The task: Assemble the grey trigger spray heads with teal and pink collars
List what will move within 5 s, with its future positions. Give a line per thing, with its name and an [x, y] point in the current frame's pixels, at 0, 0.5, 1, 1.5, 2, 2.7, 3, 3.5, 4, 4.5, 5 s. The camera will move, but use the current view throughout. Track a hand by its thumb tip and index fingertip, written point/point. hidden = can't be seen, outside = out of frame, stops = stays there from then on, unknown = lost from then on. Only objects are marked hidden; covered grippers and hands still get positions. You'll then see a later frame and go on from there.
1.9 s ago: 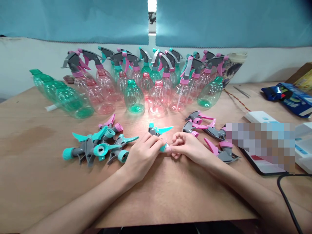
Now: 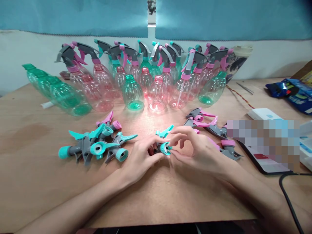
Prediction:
grey spray head with teal collar: [161, 145] [161, 143] [161, 144] [116, 141] [100, 120] [117, 115] [117, 115] [117, 115] [120, 114] [123, 112] [146, 125]
grey spray head with teal collar: [81, 147] [81, 147] [81, 147] [81, 147] [81, 145] [82, 143] [70, 144] [79, 139] stops
grey spray head with teal collar: [99, 148] [99, 148] [99, 148] [99, 148] [99, 148] [103, 168] [97, 165] [93, 162] stops
grey spray head with teal collar: [117, 147] [117, 147] [117, 147] [117, 147] [117, 147] [117, 147] [117, 147] [111, 144] [127, 144] stops
grey spray head with teal collar: [102, 133] [102, 133] [102, 133] hidden hidden [101, 134] [100, 135] [110, 132] stops
small white washer: [167, 149] [166, 147] [146, 143] [121, 138] [104, 117] hidden hidden hidden hidden hidden hidden
left hand: [165, 155]/[168, 144] [168, 153]/[169, 144] [164, 153]/[169, 143] [126, 146]/[124, 128] [109, 121]/[103, 107] [120, 146]/[121, 129] [111, 145]/[115, 130] [161, 154]/[164, 145] [151, 101]/[146, 103] [128, 106]/[126, 107] [143, 119]/[140, 116]
right hand: [174, 150]/[169, 134] [173, 149]/[168, 132] [171, 147]/[163, 139] [173, 146]/[174, 136] [170, 145]/[169, 140] [164, 155]/[163, 149] [171, 157]/[169, 151] [221, 153]/[218, 139] [215, 160]/[212, 139] [209, 161]/[207, 141] [212, 162]/[209, 142]

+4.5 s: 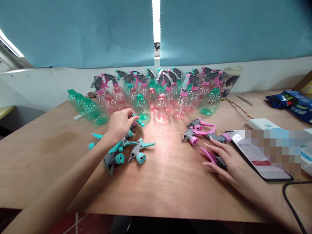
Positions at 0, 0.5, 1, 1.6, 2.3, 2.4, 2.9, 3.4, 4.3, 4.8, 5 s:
grey spray head with teal collar: [135, 122] [153, 132] stops
grey spray head with pink collar: [190, 136] [190, 136] [192, 137] [161, 154] [163, 155] [162, 155] [163, 151] [162, 150] [160, 150] stops
small white washer: hidden hidden hidden [166, 153] [168, 160] hidden hidden hidden [164, 153] [166, 149] [170, 142]
left hand: [139, 117]/[137, 118] [150, 126]/[148, 124] [189, 140]/[194, 139] [163, 157]/[164, 154] [166, 164]/[170, 157] [167, 162]/[168, 158] [165, 158]/[168, 154] [164, 155]/[167, 152] [162, 153]/[163, 152] [163, 154]/[162, 153] [162, 154]/[163, 149]
right hand: [207, 164]/[205, 147] [209, 165]/[206, 147] [209, 166]/[207, 149] [192, 147]/[190, 142] [166, 163]/[169, 152] [165, 164]/[168, 152] [168, 162]/[170, 150] [168, 161]/[168, 148] [169, 155]/[167, 143] [170, 153]/[173, 144] [173, 144]/[180, 137]

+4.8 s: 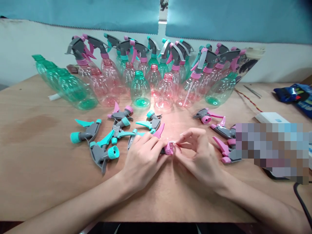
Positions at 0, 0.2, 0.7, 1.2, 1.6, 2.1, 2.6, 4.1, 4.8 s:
grey spray head with pink collar: [165, 146] [163, 145] [165, 145] [165, 145] [163, 147] [164, 153] [166, 157] [114, 141] [114, 141]
grey spray head with pink collar: [233, 153] [233, 153] [233, 153] [233, 153] [233, 153] [233, 153] [233, 153] [242, 154] [223, 141]
small white washer: [172, 145] [177, 136] [171, 148] [171, 147] [168, 149] hidden hidden hidden hidden
left hand: [167, 149]/[165, 148] [166, 149]/[168, 144] [166, 151]/[171, 143] [166, 151]/[170, 142] [166, 150]/[168, 145] [173, 157]/[168, 155] [174, 160]/[169, 157] [216, 149]/[211, 141] [197, 127]/[211, 122]
right hand: [176, 149]/[183, 140] [181, 139]/[192, 131] [179, 146]/[189, 137] [180, 148]/[187, 139] [177, 152]/[175, 141] [178, 158]/[175, 154] [183, 163]/[176, 156] [249, 165]/[252, 155] [215, 145]/[211, 132]

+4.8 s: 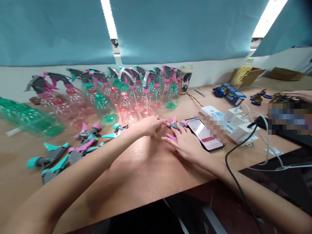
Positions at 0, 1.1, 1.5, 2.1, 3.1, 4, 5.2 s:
grey spray head with pink collar: [163, 125] [136, 149] [131, 158] [132, 164] [130, 158] [128, 157] [133, 160]
grey spray head with pink collar: [174, 136] [159, 147] [152, 151] stops
grey spray head with pink collar: [179, 125] [173, 135] stops
small white washer: hidden [139, 151] [134, 160] hidden hidden [125, 157] [129, 158]
left hand: [156, 131]/[167, 124] [137, 154]/[140, 148] [132, 165]/[137, 155] [135, 169]/[139, 161] [130, 163]/[135, 154] [129, 162]/[131, 156] [134, 168]/[136, 158]
right hand: [166, 141]/[164, 132] [162, 139]/[162, 134] [134, 161]/[127, 146] [131, 167]/[119, 151] [137, 160]/[127, 146] [134, 161]/[128, 164] [132, 154]/[134, 130]

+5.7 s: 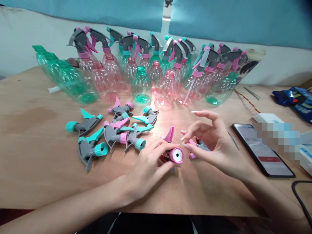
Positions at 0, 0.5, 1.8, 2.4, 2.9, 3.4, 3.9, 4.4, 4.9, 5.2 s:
grey spray head with pink collar: [173, 153] [173, 153] [170, 147] [168, 153] [123, 109] [129, 110] [134, 111] stops
grey spray head with pink collar: [198, 149] [198, 149] [198, 149] [198, 149] [198, 149] [198, 149] [218, 154] [211, 146] [189, 146] [180, 146]
small white washer: [177, 155] [178, 155] hidden [173, 156] [128, 111] hidden hidden hidden hidden hidden
left hand: [174, 161]/[181, 152] [175, 161]/[181, 154] [169, 154]/[177, 150] [169, 163]/[174, 147] [126, 117]/[131, 106] [164, 121]/[167, 120] [228, 143]/[202, 137] [203, 146]/[198, 143] [180, 149]/[184, 140] [175, 153]/[178, 141]
right hand: [188, 146]/[193, 115] [189, 158]/[188, 136] [182, 153]/[177, 136] [189, 159]/[205, 123] [201, 167]/[205, 154] [246, 165]/[241, 155] [247, 157]/[240, 147] [243, 152]/[238, 142] [203, 127]/[205, 118] [184, 136]/[189, 128]

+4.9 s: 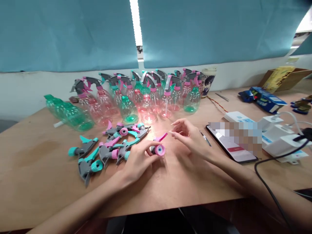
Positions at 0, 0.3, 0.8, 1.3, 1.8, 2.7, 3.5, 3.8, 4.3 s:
grey spray head with pink collar: [157, 149] [154, 152] [155, 154] [155, 156] [156, 155] [154, 154] [153, 156] [154, 156] [151, 154]
small white washer: [160, 150] [157, 153] [157, 156] hidden hidden hidden hidden hidden [163, 140]
left hand: [160, 154]/[162, 147] [156, 158]/[158, 148] [157, 160]/[160, 149] [155, 161]/[159, 154] [155, 161]/[160, 152] [155, 158]/[158, 154] [156, 157]/[158, 153] [156, 157]/[158, 153] [154, 157]/[154, 150]
right hand: [171, 133]/[172, 127] [160, 143]/[163, 136] [158, 157]/[158, 145] [156, 160]/[157, 147] [158, 159]/[158, 145] [160, 159]/[156, 144] [161, 156]/[158, 147] [162, 157]/[160, 146] [166, 139]/[175, 133]

